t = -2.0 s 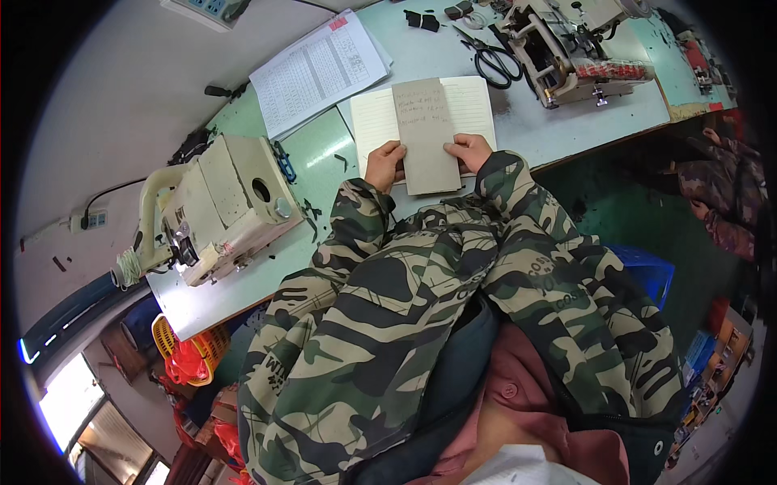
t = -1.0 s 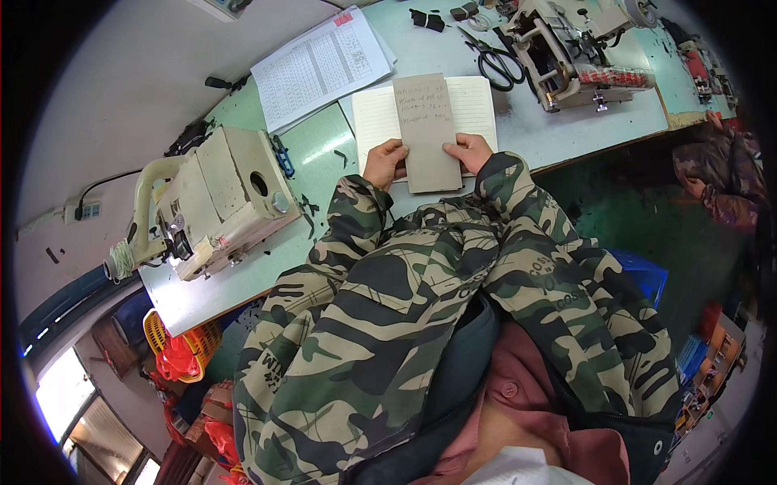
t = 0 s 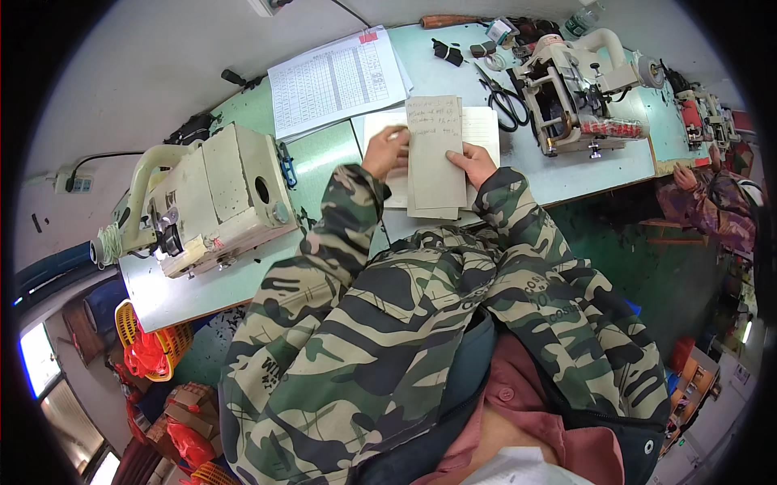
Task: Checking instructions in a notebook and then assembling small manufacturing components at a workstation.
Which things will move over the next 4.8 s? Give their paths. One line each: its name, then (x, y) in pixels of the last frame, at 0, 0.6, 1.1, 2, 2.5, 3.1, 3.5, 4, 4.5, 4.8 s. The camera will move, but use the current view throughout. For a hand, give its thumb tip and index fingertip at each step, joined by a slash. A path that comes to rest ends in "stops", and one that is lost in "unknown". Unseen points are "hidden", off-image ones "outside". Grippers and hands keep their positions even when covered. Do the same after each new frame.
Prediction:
left hand: (411, 134)/(409, 131) (431, 217)/(419, 158) (430, 209)/(412, 156) (435, 212)/(417, 154) (433, 205)/(413, 151) stops

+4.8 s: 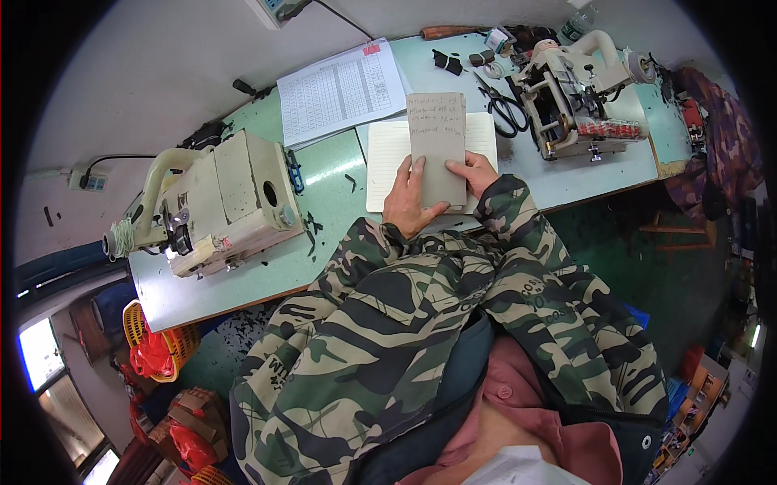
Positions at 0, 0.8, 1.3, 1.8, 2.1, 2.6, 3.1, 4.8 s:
gray cardboard slips with handwriting: (438, 150) (441, 151) (445, 151) (447, 152) (444, 154) (443, 157) (444, 161) (447, 172)
right hand: (447, 162)/(441, 156) (452, 163)/(445, 157) (456, 163)/(449, 157) (457, 163)/(450, 157) (454, 165)/(447, 159) (452, 167)/(446, 161) (452, 170)/(445, 165) (457, 182)/(454, 181)

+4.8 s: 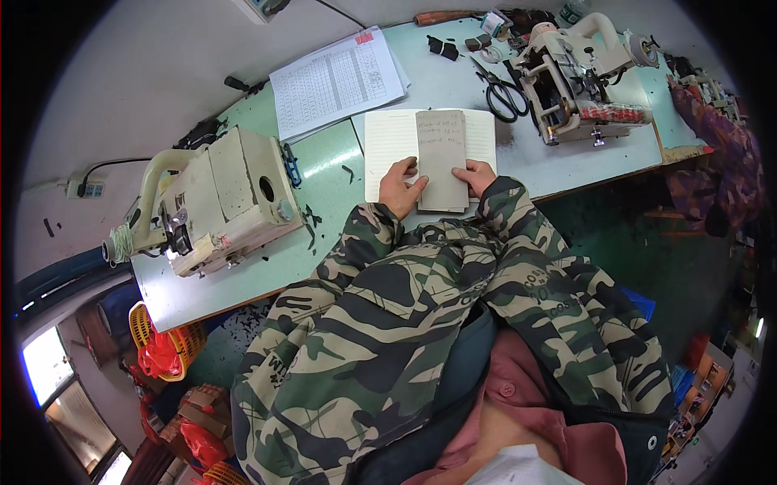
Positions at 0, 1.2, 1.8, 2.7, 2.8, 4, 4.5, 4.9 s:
lined notebook with orange cover: (430, 156) (430, 156) (430, 156) (430, 156) (430, 156) (439, 146) (446, 168) (444, 172)
left hand: (424, 181)/(413, 160) (420, 180)/(415, 167) (420, 181)/(416, 167) (420, 180)/(416, 168) (420, 180)/(416, 168) (397, 163)/(395, 147) (364, 165)/(364, 167) (378, 166)/(384, 156)

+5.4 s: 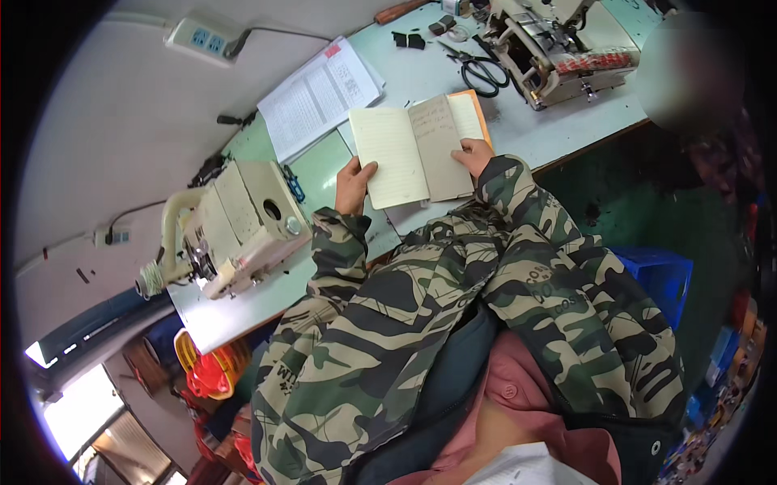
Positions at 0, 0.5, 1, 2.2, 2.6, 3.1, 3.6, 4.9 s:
gray cardboard slips with handwriting: (439, 148) (454, 147) (457, 141) (407, 174) (423, 167) (443, 180) (442, 187) (432, 188)
lined notebook with orange cover: (419, 153) (430, 156) (423, 153) (390, 183) (406, 172) (422, 183) (425, 188) (415, 179)
small green and white box with cardboard flap: (454, 5) (454, 5) (454, 5) (454, 5) (454, 5) (454, 5) (472, 32) (416, 139)
left hand: (374, 166)/(375, 157) (389, 171)/(390, 164) (382, 167)/(383, 162) (434, 221)/(408, 179) (444, 218)/(430, 177) (413, 89)/(396, 66) (479, 44)/(464, 20) (437, 156)/(412, 123)
right hand: (450, 156)/(453, 155) (464, 154)/(463, 152) (469, 149)/(465, 146) (428, 176)/(434, 170) (442, 164)/(445, 165) (467, 184)/(469, 176) (465, 192)/(470, 187) (457, 140)/(454, 140)

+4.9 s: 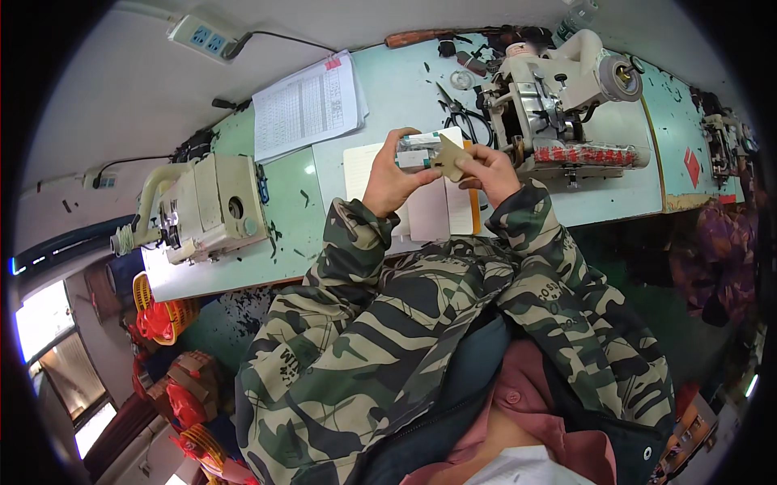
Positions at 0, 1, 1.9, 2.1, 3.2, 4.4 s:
small green and white box with cardboard flap: (419, 153) (407, 191) (394, 226) (414, 206) (424, 184) (716, 334)
left hand: (439, 174)/(417, 135) (422, 174)/(416, 153) (431, 172)/(434, 158) (448, 195)/(425, 160) (435, 180)/(414, 143) (636, 263)/(661, 232)
right hand: (460, 159)/(455, 158) (440, 162)/(441, 145) (439, 172)/(435, 151) (442, 158)/(432, 154) (483, 144)/(457, 147) (651, 267)/(649, 249)

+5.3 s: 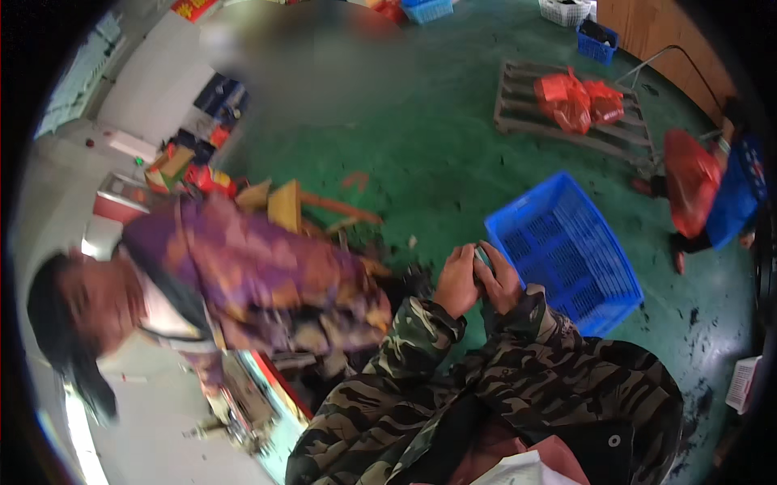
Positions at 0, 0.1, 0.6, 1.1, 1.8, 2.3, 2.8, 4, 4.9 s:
small green and white box with cardboard flap: (481, 258) (471, 222) (413, 95) (417, 36) outside outside outside outside outside
left hand: (481, 272)/(474, 247) (476, 237)/(467, 213) (422, 100)/(409, 86) (415, 40)/(412, 31) outside outside outside outside outside
right hand: (477, 260)/(480, 240) (470, 225)/(473, 209) (412, 88)/(415, 89) (413, 33)/(420, 33) outside outside outside outside outside

